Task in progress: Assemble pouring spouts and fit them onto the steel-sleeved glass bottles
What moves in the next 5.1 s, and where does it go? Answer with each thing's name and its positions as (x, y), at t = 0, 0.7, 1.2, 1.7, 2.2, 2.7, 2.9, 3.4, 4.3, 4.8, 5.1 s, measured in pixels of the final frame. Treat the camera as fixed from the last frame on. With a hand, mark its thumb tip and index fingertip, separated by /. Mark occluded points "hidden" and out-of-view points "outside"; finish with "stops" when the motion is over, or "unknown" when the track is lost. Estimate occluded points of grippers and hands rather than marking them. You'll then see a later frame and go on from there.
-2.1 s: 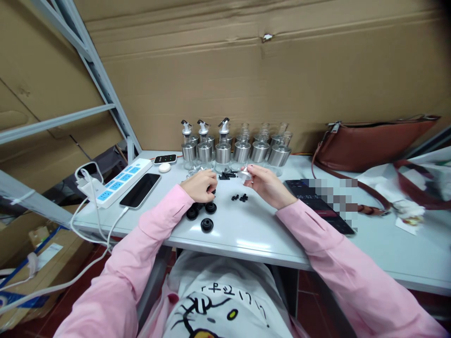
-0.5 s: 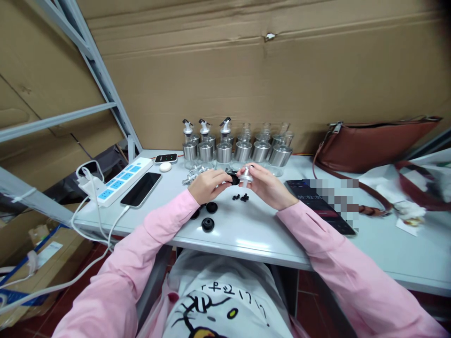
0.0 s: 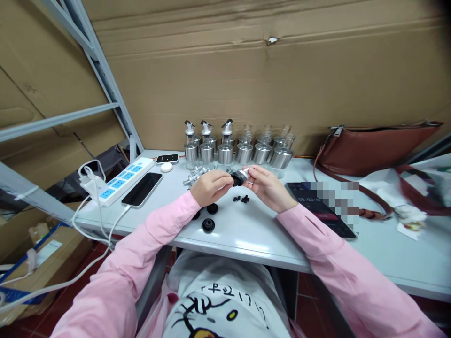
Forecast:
silver pouring spout: (243, 175) (239, 179) (239, 181) (238, 180) (234, 178) (232, 175) (231, 176) (230, 177) (232, 184) stops
round black stopper: (237, 179) (235, 183) (235, 185) (233, 184) (232, 183) (231, 180) (230, 181) (229, 183) (231, 188) stops
left hand: (231, 185)/(234, 185) (228, 189)/(241, 174) (228, 191)/(241, 177) (226, 190)/(235, 178) (226, 188)/(234, 178) (228, 187)/(230, 176) (227, 189)/(225, 182) (227, 189)/(224, 187) (228, 194)/(224, 192) stops
right hand: (248, 168)/(245, 169) (242, 175)/(240, 176) (241, 177)/(238, 177) (240, 177)/(237, 177) (238, 175)/(239, 172) (234, 187)/(234, 178) (233, 187)/(234, 179) (235, 189)/(232, 180) (236, 195)/(241, 189) stops

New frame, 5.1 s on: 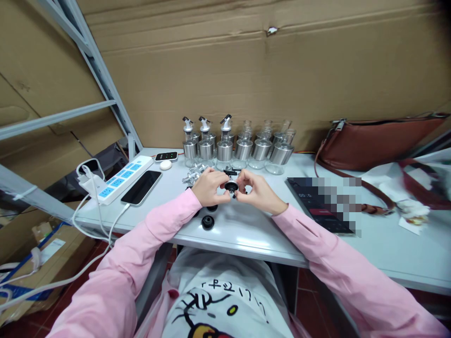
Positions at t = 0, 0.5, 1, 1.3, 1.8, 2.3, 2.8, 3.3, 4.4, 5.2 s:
silver pouring spout: (232, 181) (233, 174) (234, 172) (225, 168) (223, 169) (225, 173) (227, 177) (227, 178) stops
round black stopper: (231, 187) (233, 181) (232, 180) (224, 175) (220, 176) (222, 178) (222, 183) stops
black spout lever: hidden hidden hidden (241, 173) (241, 173) (243, 174) (258, 187) (247, 179) (236, 172) (235, 173)
left hand: (228, 193)/(223, 190) (228, 187)/(228, 181) (233, 187)/(235, 176) (225, 180)/(225, 172) (220, 180)/(223, 174) (221, 182)/(225, 176) (223, 185)/(227, 181) (225, 188)/(230, 173) (224, 190)/(236, 170) (223, 187)/(236, 172)
right hand: (236, 193)/(241, 187) (233, 189)/(237, 179) (234, 185)/(239, 180) (247, 178)/(239, 168) (244, 182)/(237, 171) (245, 182)/(242, 174) (267, 186)/(260, 187) (248, 181)/(250, 182) (240, 177)/(240, 177) (239, 178)/(241, 176)

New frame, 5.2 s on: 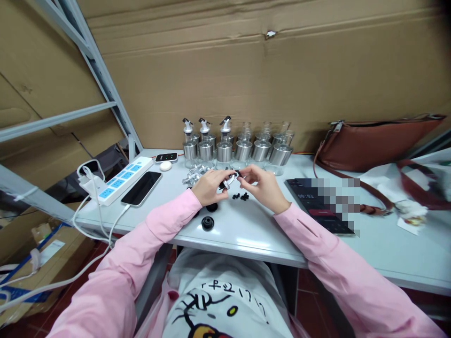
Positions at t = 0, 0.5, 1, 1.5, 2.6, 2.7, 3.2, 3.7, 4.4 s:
silver pouring spout: (230, 180) (228, 180) (229, 181) (229, 182) (229, 187) (229, 187) (229, 186) (236, 176) (242, 171)
round black stopper: (223, 185) (223, 184) (223, 185) (223, 186) (223, 191) (223, 191) (223, 189) (231, 177) (237, 175)
black spout lever: (235, 174) (235, 174) (235, 174) (235, 175) (236, 181) (236, 181) (235, 180) (244, 169) (250, 162)
left hand: (223, 188)/(235, 173) (222, 188)/(234, 173) (223, 188)/(236, 167) (225, 189)/(235, 172) (226, 195)/(236, 176) (226, 195)/(236, 176) (225, 194)/(235, 177) (226, 181)/(228, 168) (221, 157)/(231, 129)
right hand: (238, 179)/(240, 177) (236, 179)/(239, 176) (238, 181)/(239, 176) (239, 181)/(238, 177) (236, 192)/(231, 184) (236, 192)/(231, 184) (233, 192)/(229, 184) (242, 175)/(239, 171) (247, 168)/(244, 166)

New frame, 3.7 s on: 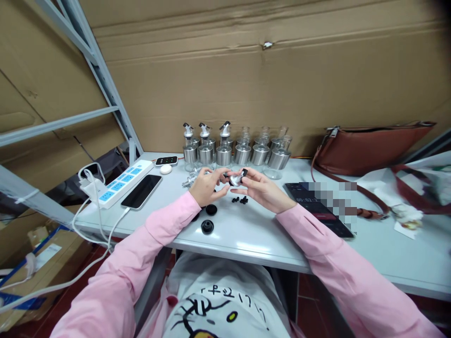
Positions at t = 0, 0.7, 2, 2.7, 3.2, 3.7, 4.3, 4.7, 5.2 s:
silver pouring spout: (236, 179) (241, 175) (261, 162) (259, 164) (251, 160) (251, 165) (252, 169) (251, 172) (248, 174)
round black stopper: (231, 181) (237, 179) (258, 166) (253, 170) (247, 166) (245, 173) (247, 176) hidden hidden
black spout lever: (244, 173) (248, 167) (271, 154) (265, 158) (261, 155) (256, 152) (258, 156) (257, 160) (254, 162)
steel-sleeved glass bottle: (242, 155) (242, 155) (240, 175) (238, 199) (235, 208) (235, 210) (236, 213) stops
left hand: (226, 185)/(228, 172) (221, 161)/(231, 134) (247, 150)/(246, 152) (250, 208)/(247, 177) (248, 211)/(246, 195) (248, 214)/(244, 195) (249, 213)/(242, 190) (248, 214)/(241, 196) (247, 215)/(246, 192)
right hand: (242, 178)/(239, 175) (247, 172)/(244, 170) (269, 156)/(267, 156) (264, 159)/(261, 155) (260, 155)/(255, 150) (257, 161)/(255, 147) (259, 165)/(253, 147) (257, 168)/(250, 150) (256, 170)/(247, 154)

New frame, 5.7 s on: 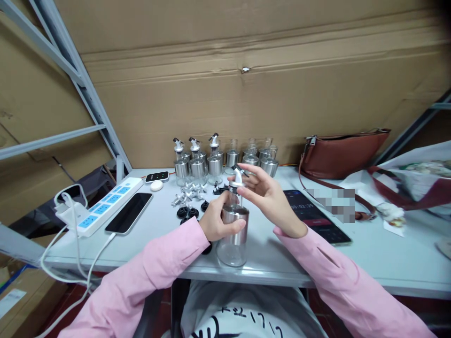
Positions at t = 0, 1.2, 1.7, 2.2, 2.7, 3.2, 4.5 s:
silver pouring spout: (237, 179) (235, 144) stops
black spout lever: (237, 168) (237, 137) stops
steel-sleeved glass bottle: (233, 230) (232, 167) stops
left hand: (246, 223)/(238, 206) (202, 171)/(197, 161) (210, 187)/(218, 187) (216, 193)/(221, 196) (194, 184)/(200, 185) (205, 190)/(208, 191) (210, 186)/(210, 189)
right hand: (240, 186)/(237, 165) (234, 151)/(235, 138) (237, 153)/(233, 143) unknown

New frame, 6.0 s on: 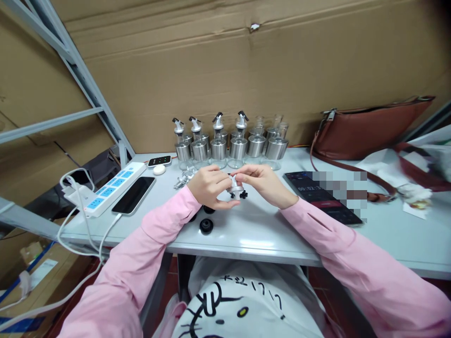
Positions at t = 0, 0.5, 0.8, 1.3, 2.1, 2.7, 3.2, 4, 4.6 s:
silver pouring spout: (235, 186) (228, 180) (228, 184) (229, 184) (232, 182) stops
small black spout cap: hidden hidden (235, 194) (236, 187) (239, 170) (238, 171) (238, 172) (238, 175) (239, 175)
left hand: (239, 201)/(226, 191) (229, 191)/(218, 187) (229, 193)/(219, 189) (230, 197)/(221, 190) (234, 199)/(224, 192) stops
right hand: (234, 177)/(231, 177) (234, 190)/(233, 188) (236, 197)/(234, 195) (233, 189)/(234, 188) (241, 166)/(237, 172) (240, 168)/(237, 176) (239, 170)/(236, 178) (238, 171)/(240, 185) (239, 171)/(243, 182)

